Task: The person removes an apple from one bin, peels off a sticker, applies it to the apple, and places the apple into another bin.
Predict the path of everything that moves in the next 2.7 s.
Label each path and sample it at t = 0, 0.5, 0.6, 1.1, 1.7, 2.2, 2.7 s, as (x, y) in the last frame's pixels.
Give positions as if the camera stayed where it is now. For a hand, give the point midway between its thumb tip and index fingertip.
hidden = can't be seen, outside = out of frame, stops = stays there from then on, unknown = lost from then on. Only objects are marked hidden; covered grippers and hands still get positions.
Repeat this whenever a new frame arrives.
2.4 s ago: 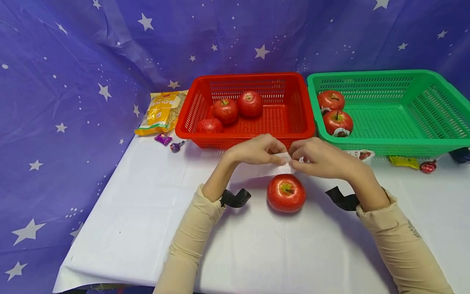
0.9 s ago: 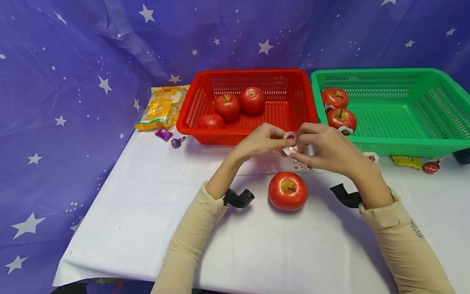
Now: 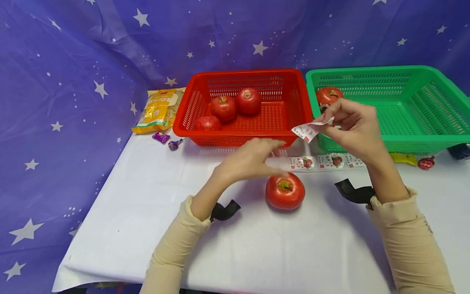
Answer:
red apple: (285, 191) (283, 178) (279, 171) (278, 167) (282, 165) (286, 172) (284, 170)
white printed fruit sticker: (310, 129) (300, 150) (293, 157) (283, 162) (286, 155) (289, 174) (288, 168)
left hand: (290, 166) (289, 175) (284, 165) (278, 153) (288, 164) (292, 173) (288, 173)
right hand: (316, 130) (297, 151) (290, 158) (279, 164) (279, 159) (278, 159) (279, 171)

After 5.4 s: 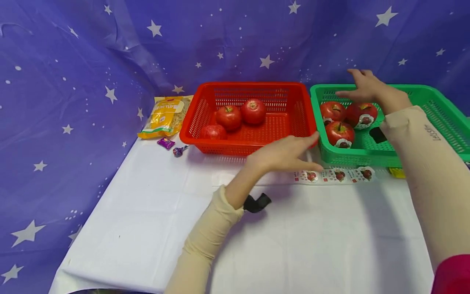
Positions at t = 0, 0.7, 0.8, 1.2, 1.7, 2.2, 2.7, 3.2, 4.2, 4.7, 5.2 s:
red apple: (253, 112) (252, 112) (253, 113) (252, 126) (248, 135) (259, 138) (278, 194) (283, 194) (291, 200) stops
white printed fruit sticker: (307, 176) (307, 176) (307, 176) (307, 176) (307, 176) (307, 176) (307, 176) (307, 176) (302, 172) (298, 173) (317, 169)
left hand: (316, 147) (206, 134) unknown
right hand: (343, 80) (248, 103) (251, 106) (249, 117) (245, 135) (260, 146) (278, 204) (303, 177) (293, 177) (294, 171) (328, 166)

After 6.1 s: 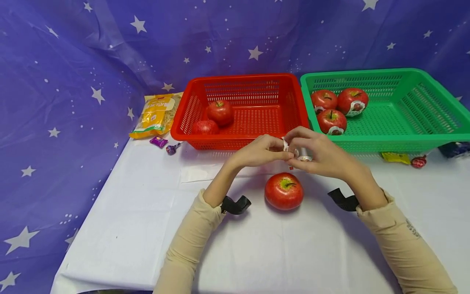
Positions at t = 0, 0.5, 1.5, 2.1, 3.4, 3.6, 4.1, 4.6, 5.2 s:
red apple: (283, 191) (283, 191) (288, 170) (285, 169) (294, 169) (294, 169) (293, 169) (290, 179) (369, 93)
white printed fruit sticker: (295, 150) (299, 151) (300, 158) (295, 166) (297, 170) (296, 170) (294, 168) (291, 181) (371, 97)
left hand: (290, 159) (295, 166) (290, 161) (285, 159) (298, 171) (298, 170) (294, 171) (303, 151) (327, 127)
right hand: (290, 160) (299, 151) (296, 159) (291, 168) (289, 155) (290, 154) (293, 174) (290, 184) (367, 95)

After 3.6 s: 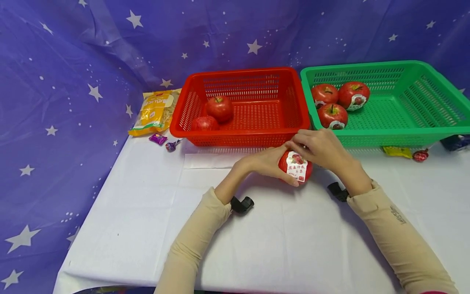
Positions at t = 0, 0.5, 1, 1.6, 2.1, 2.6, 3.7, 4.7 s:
red apple: (295, 165) (293, 165) (290, 175) (371, 87) (359, 116) (360, 115) (365, 116) (365, 116)
red apple: (219, 109) (219, 109) (219, 109) (219, 109) (219, 109) (219, 109) (217, 109) (227, 119)
white printed fruit sticker: (297, 166) (294, 164) (291, 178) (373, 91) (360, 124) (358, 123) (363, 125) (363, 125)
left hand: (299, 166) (294, 168) (304, 147) (328, 122) (328, 118) (327, 121) (193, 118) (193, 117)
right hand: (290, 150) (293, 170) (290, 181) (369, 89) (361, 117) (359, 115) (216, 103) (225, 118)

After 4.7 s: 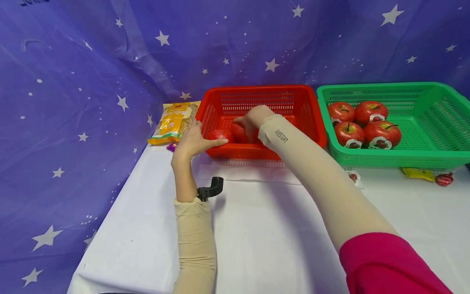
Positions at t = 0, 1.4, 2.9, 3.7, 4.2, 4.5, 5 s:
red apple: (243, 131) (285, 191) (300, 200) stops
white sticker backing strip: (269, 173) (269, 173) (291, 176) (295, 173) (294, 172) (294, 173) (289, 176)
left hand: (211, 128) (220, 127) (290, 180) (307, 172) (307, 171) (306, 171) (296, 169)
right hand: (241, 130) (282, 193) (311, 184) (311, 174) (309, 172) (310, 173) (316, 175)

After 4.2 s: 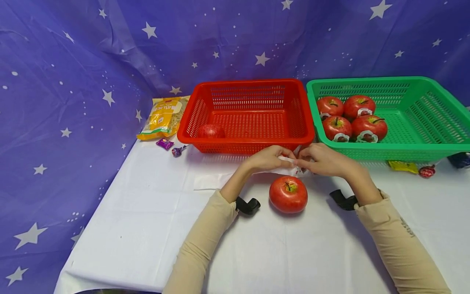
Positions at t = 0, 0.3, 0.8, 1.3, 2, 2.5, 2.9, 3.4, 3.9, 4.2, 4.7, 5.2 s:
white sticker backing strip: (283, 167) (282, 168) (278, 171) (281, 170) (280, 172) (290, 170) (284, 172) (296, 172) (289, 169) (299, 172) (271, 178) (271, 178)
white printed fruit sticker: (300, 168) (299, 167) (301, 165) (315, 167) (307, 146) (290, 148) (299, 141) (307, 158) (317, 146) (318, 146) (311, 144) (326, 132)
left hand: (295, 166) (295, 166) (285, 164) (280, 165) (286, 168) (302, 160) (298, 167) (303, 163) (304, 163) (304, 166) (308, 148) (295, 197)
right hand: (297, 167) (298, 167) (304, 170) (326, 169) (310, 143) (295, 149) (299, 140) (299, 152) (307, 137) (307, 135) (313, 139) (322, 133)

